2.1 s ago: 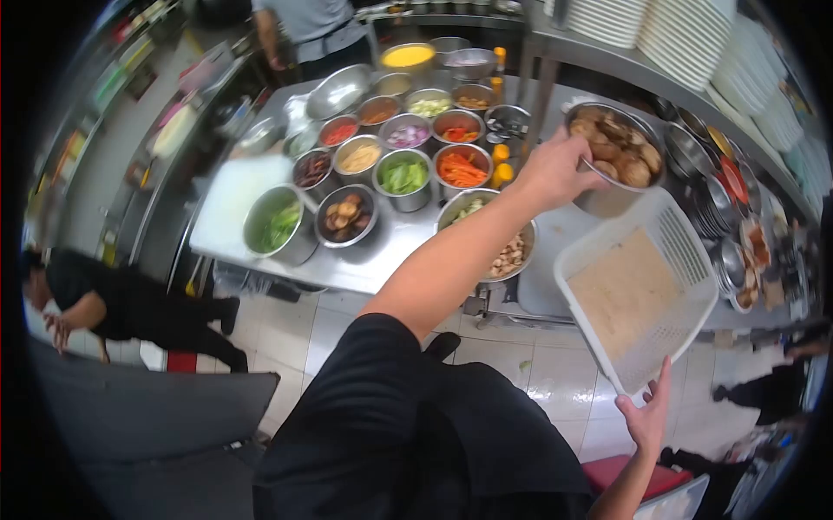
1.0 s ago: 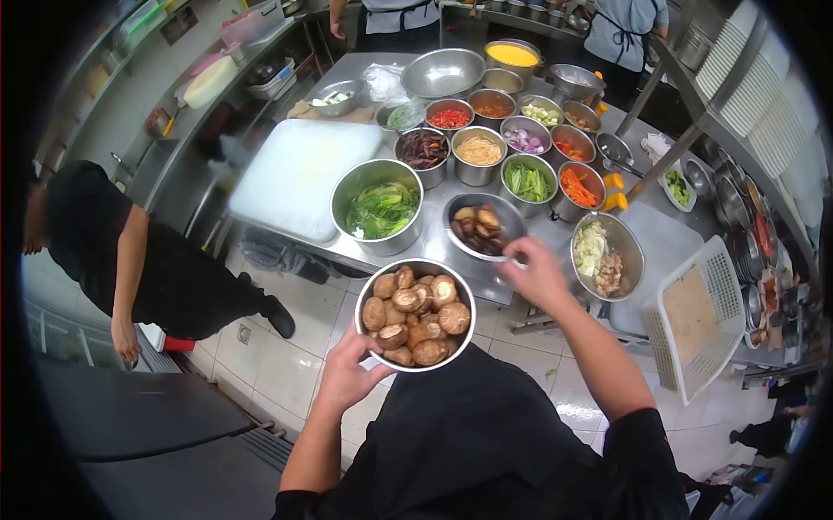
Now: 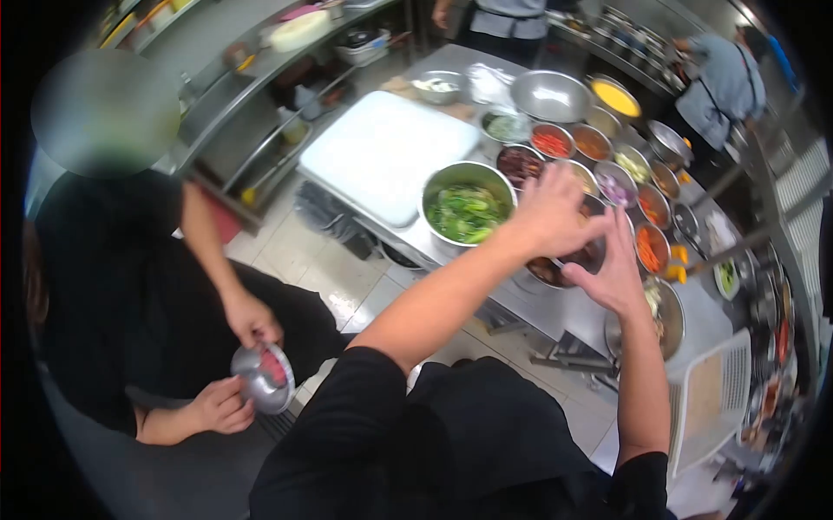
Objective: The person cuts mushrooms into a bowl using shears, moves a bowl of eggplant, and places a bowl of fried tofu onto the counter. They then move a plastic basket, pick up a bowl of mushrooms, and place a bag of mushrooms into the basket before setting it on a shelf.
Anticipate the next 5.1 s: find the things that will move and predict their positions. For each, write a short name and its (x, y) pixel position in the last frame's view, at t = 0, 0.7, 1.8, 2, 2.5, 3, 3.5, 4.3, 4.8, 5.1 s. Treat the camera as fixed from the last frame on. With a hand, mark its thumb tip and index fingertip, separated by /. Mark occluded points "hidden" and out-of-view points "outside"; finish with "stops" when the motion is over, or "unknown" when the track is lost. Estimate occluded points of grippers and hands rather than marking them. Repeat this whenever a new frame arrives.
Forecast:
white plastic basket lined with brown paper: (708, 399) (708, 399) (709, 463) (712, 478) (710, 508) hidden hidden hidden hidden hidden
shallow steel bowl of dark mushrooms: (579, 234) (547, 234) (547, 234) (547, 234) (547, 234) hidden hidden hidden hidden hidden
left hand: (604, 224)/(574, 176) (654, 270)/(640, 199) (697, 348)/(700, 339) (689, 350)/(687, 345) (701, 495)/(735, 472) unknown
right hand: (565, 272)/(609, 208) (612, 314)/(666, 243) outside/(701, 513) outside outside unknown

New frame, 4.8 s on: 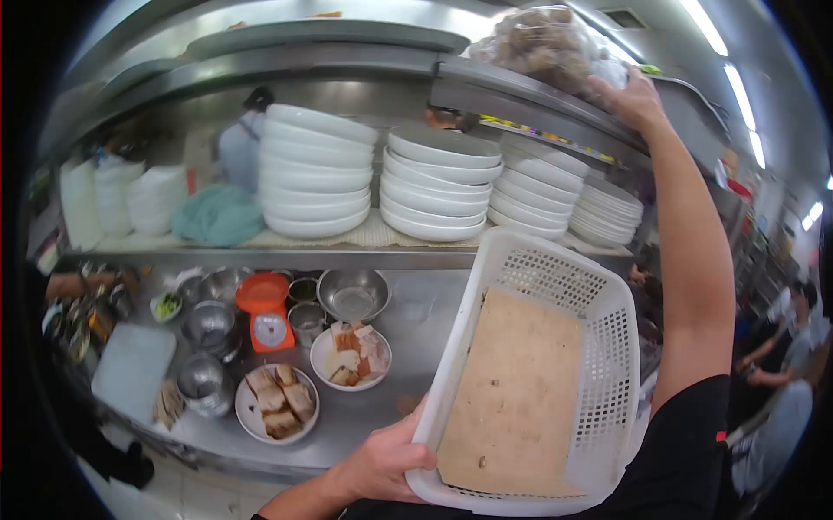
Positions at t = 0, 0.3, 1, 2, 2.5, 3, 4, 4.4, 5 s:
white plastic basket lined with brown paper: (527, 377) (534, 365) (602, 377) (730, 136) hidden hidden hidden hidden hidden
clear plastic bag of mushrooms: (547, 49) (547, 54) (609, 79) (726, 73) hidden hidden hidden hidden hidden
left hand: (450, 488)/(428, 464) (514, 485)/(490, 477) (557, 488)/(533, 487) (717, 9)/outside unknown
right hand: (590, 79)/(631, 63) (586, 60)/(613, 43) (649, 96)/(653, 91) (713, 67)/(708, 69) unknown

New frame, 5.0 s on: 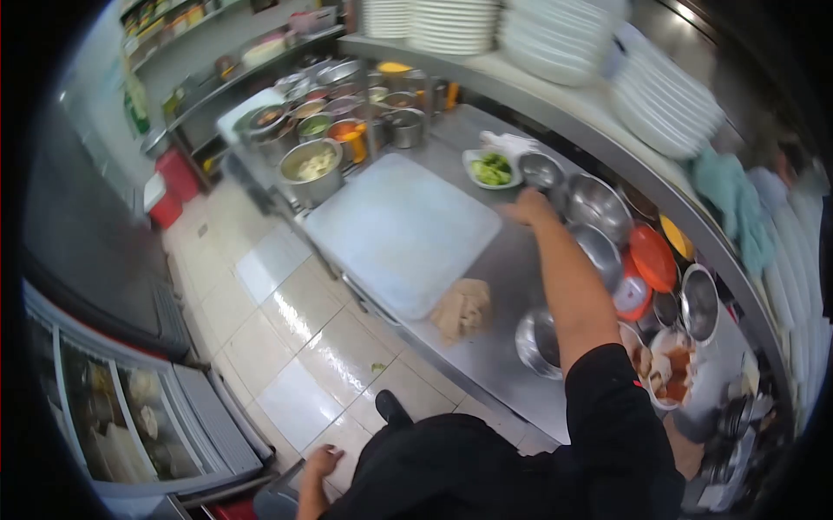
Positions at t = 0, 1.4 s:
small empty steel bowl: (540, 170) (276, 100)
left hand: (345, 457)/(334, 448) (180, 209)/(181, 213)
right hand: (507, 205)/(530, 195) (270, 108)/(285, 102)

